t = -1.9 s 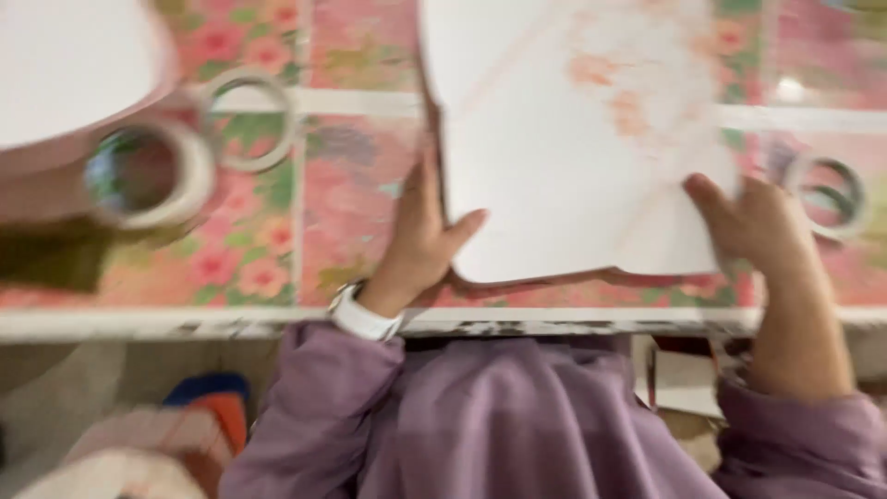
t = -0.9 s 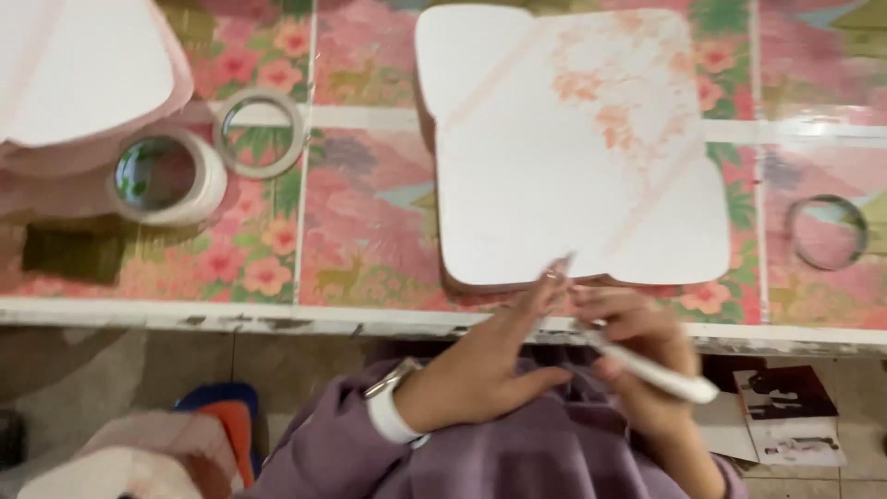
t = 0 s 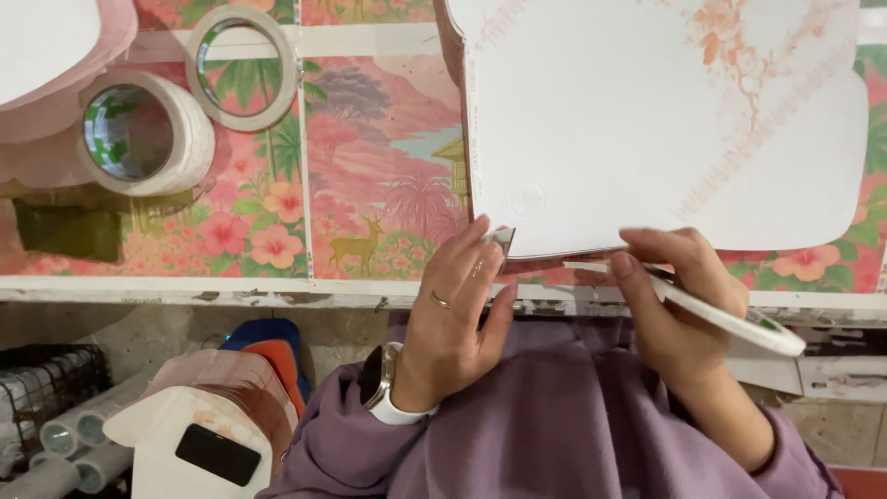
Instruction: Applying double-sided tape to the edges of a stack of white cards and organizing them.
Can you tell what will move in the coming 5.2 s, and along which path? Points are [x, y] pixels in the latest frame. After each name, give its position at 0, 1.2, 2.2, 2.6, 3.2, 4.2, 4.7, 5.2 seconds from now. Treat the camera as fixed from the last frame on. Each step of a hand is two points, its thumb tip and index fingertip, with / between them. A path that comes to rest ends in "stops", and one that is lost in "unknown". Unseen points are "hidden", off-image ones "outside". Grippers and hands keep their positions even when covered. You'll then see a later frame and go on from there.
stack of white die-cut cards with floral print: [658, 111] [714, 94] [646, 95] [671, 105] [670, 100] [680, 109] [671, 103] [645, 99]
thin roll of double-sided tape: [723, 316] [816, 314] [686, 299] [737, 295] [728, 323] [754, 306] [740, 301] [679, 296]
small metal cutter blade: [502, 240] [711, 215] [549, 216] [624, 215] [659, 200] [732, 221] [648, 190] [578, 246]
left hand: [522, 287]/[503, 253] [685, 248]/[734, 226] [533, 249]/[544, 223] [594, 265]/[623, 230] [629, 235]/[659, 196] [684, 270]/[721, 230] [651, 247]/[656, 190] [559, 274]/[581, 254]
right hand: [619, 254]/[626, 238] [741, 216]/[737, 205] [608, 224]/[609, 219] [668, 206]/[687, 219] [664, 246]/[673, 247] [711, 219]/[713, 226] [672, 228]/[690, 230] [599, 235]/[597, 239]

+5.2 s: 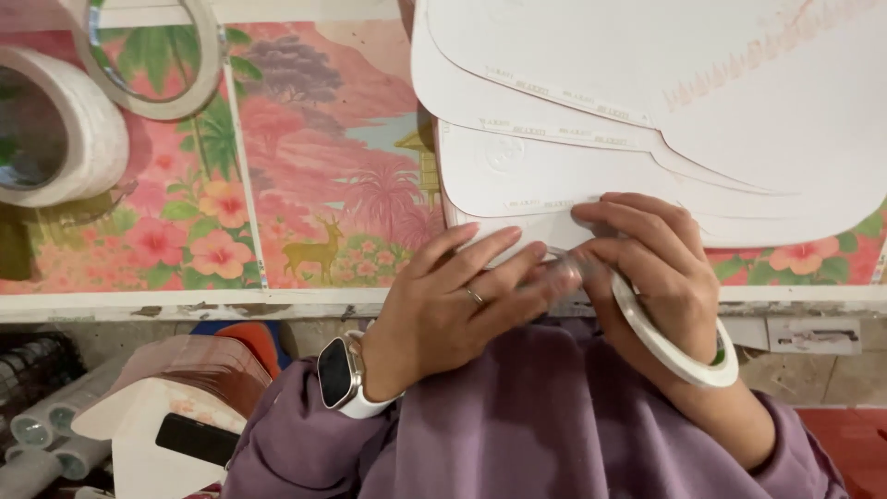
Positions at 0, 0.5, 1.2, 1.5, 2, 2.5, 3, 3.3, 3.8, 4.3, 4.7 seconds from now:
stack of white die-cut cards with floral print: [651, 108] [673, 111] [662, 95] [658, 99] [673, 106] [664, 92] [636, 102] [649, 105] [674, 94] [658, 78] [611, 76]
thin roll of double-sided tape: [674, 327] [769, 317] [752, 359] [674, 328] [758, 311] [765, 306] [675, 329] [778, 325] [806, 341] [822, 360] [779, 352]
small metal cutter blade: [561, 266] [679, 227] [644, 205] [553, 275] [628, 226] [635, 195] [545, 261] [549, 247] [757, 229] [643, 225] [394, 196]
left hand: [540, 295]/[565, 280] [639, 276]/[677, 246] [613, 249]/[640, 203] [523, 282]/[547, 273] [604, 282]/[629, 241] [627, 231]/[642, 197] [517, 285]/[547, 271] [528, 273]/[550, 255] [707, 243]/[773, 255] [597, 248]/[641, 207] [437, 289]/[407, 222]
right hand: [585, 249]/[583, 252] [689, 212]/[704, 231] [661, 270]/[665, 262] [583, 245]/[579, 254] [687, 210]/[701, 227] [692, 221]/[699, 223] [589, 249]/[575, 260] [691, 226]/[706, 231] [710, 228]/[736, 222] [794, 268]/[785, 245] [884, 203]/[873, 237]

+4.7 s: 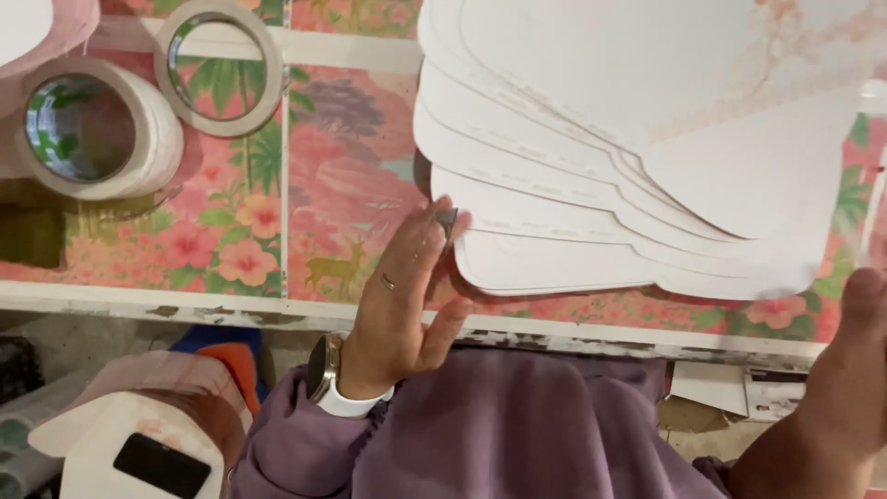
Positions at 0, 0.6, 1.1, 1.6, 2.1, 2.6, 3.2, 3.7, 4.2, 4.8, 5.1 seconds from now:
stack of white die-cut cards with floral print: [638, 139] [630, 143] [651, 141] [661, 134] [645, 144] [660, 146] [650, 144] [642, 148] [677, 149] [665, 148] [658, 154]
thin roll of double-sided tape: [770, 384] [714, 368] [759, 357] [720, 393] [668, 359] [739, 370] [715, 380] [735, 356] [769, 372] [690, 356] [687, 357]
small metal cutter blade: [446, 219] [538, 263] [736, 264] [654, 247] [540, 260] [745, 281] [613, 235] [524, 259] [711, 273] [555, 248] [550, 262]
left hand: [472, 305]/[459, 241] [510, 301]/[535, 280] [668, 299]/[724, 278] [615, 283]/[649, 245] [527, 291]/[532, 270] [665, 302]/[713, 286] [587, 293]/[605, 242] [522, 292]/[533, 271] [674, 289]/[726, 280] [529, 281]/[564, 254] [529, 291]/[550, 274]
right hand: [850, 266]/[842, 296] [628, 276]/[631, 269] [690, 275]/[704, 272] [665, 292]/[657, 291] [592, 268]/[585, 265] [670, 268]/[683, 272] [644, 297]/[636, 294] [655, 266]/[662, 269] [693, 266]/[714, 264] [616, 280]/[605, 288] [610, 270]/[612, 265]

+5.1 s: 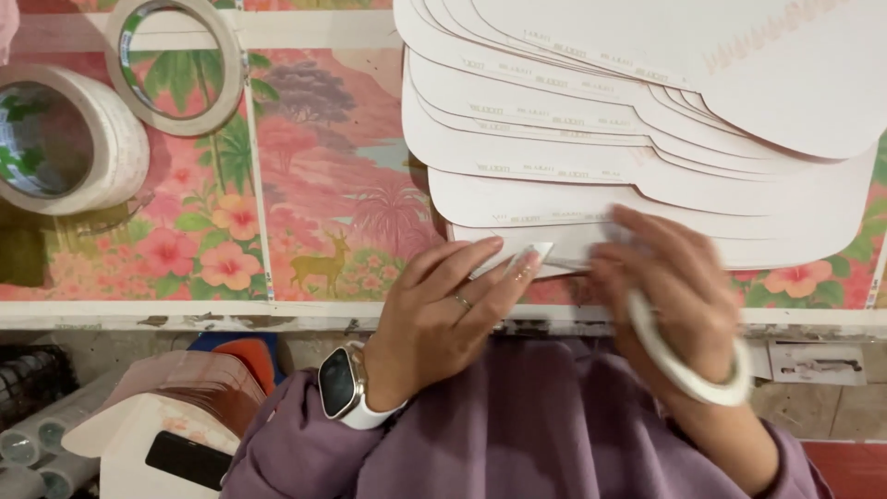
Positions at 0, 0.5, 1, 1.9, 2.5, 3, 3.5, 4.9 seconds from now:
stack of white die-cut cards with floral print: [640, 128] [650, 135] [640, 131] [658, 134] [661, 126] [634, 124] [620, 135] [634, 134]
thin roll of double-sided tape: [689, 347] [749, 333] [722, 366] [769, 339] [769, 339] [881, 343] [674, 340] [725, 379]
small metal cutter blade: [534, 254] [720, 237] [632, 214] [554, 275] [647, 225] [510, 233] [510, 283] [628, 227]
left hand: [514, 285]/[533, 267] [670, 284]/[714, 251] [624, 270]/[627, 214] [547, 299]/[567, 281] [625, 252]/[654, 223] [513, 310]/[501, 247] [487, 311]/[510, 294] [608, 280]/[632, 225]
right hand: [602, 255]/[604, 250] [702, 232]/[705, 249] [659, 261]/[670, 269] [690, 239]/[708, 251] [692, 251]/[705, 236] [821, 227]/[830, 227] [578, 275]/[571, 290] [651, 291]/[658, 290]

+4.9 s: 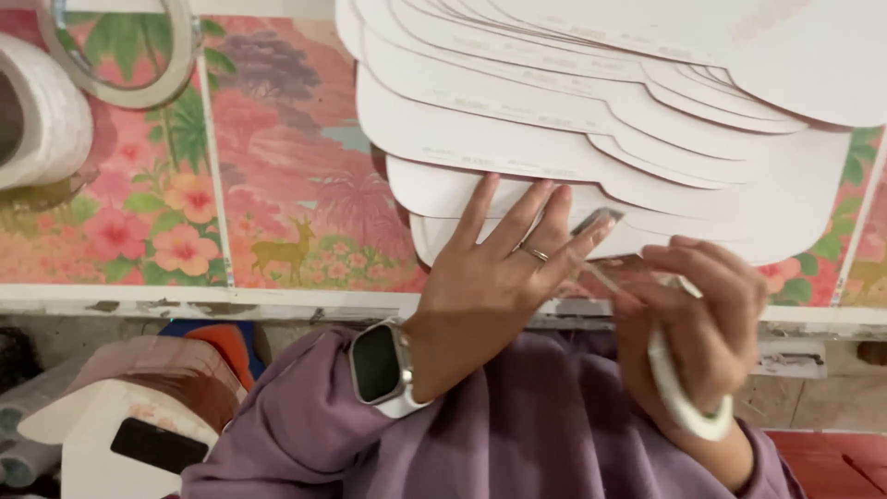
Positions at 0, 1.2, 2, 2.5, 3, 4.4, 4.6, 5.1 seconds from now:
stack of white die-cut cards with floral print: [610, 122] [621, 126] [598, 124] [619, 130] [616, 118] [639, 120] [625, 116] [611, 117]
thin roll of double-sided tape: [689, 377] [751, 348] [643, 335] [732, 326] [726, 325] [766, 366] [727, 333] [654, 344]
small metal cutter blade: [601, 219] [648, 223] [525, 268] [603, 242] [589, 213] [683, 258] [590, 223] [514, 277]
left hand: [580, 273]/[605, 217] [635, 266]/[665, 248] [482, 295]/[517, 278] [577, 286]/[606, 253] [580, 255]/[603, 217] [650, 270]/[707, 277] [575, 245]/[597, 213] [479, 305]/[515, 287]
right hand: [621, 286]/[628, 285] [690, 255]/[705, 233] [567, 255]/[558, 264] [653, 227]/[671, 245] [667, 239]/[673, 243] [690, 251]/[710, 250] [658, 240]/[665, 231] [575, 269]/[570, 275]

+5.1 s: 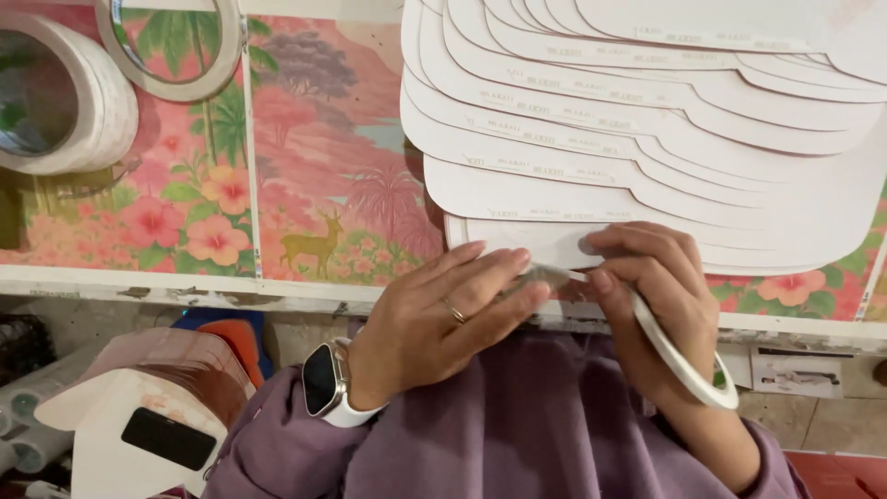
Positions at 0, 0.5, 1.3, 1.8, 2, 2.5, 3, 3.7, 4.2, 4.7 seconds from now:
thin roll of double-sided tape: [682, 348] [770, 345] [708, 377] [704, 353] [773, 342] [782, 367] [715, 365] [744, 343] [743, 337] outside
small metal cutter blade: [545, 277] [551, 270] [644, 220] [558, 263] [545, 260] [678, 235] [597, 231] [575, 265] [624, 215] [541, 240]
left hand: [508, 304]/[546, 286] [547, 297]/[574, 273] [618, 282]/[646, 224] [536, 297]/[559, 274] [527, 295]/[549, 267] [656, 267]/[690, 241] [577, 277]/[595, 232] [563, 302]/[587, 270] [603, 263]/[626, 219] [514, 270]/[542, 248]
right hand: [603, 272]/[597, 278] [694, 241]/[712, 257] [660, 287]/[658, 284] [616, 271]/[609, 265] [685, 247]/[695, 251] [726, 258]/[737, 245] [645, 281]/[636, 287] [668, 243]/[690, 254] [680, 254]/[711, 228] [835, 230]/[831, 254]

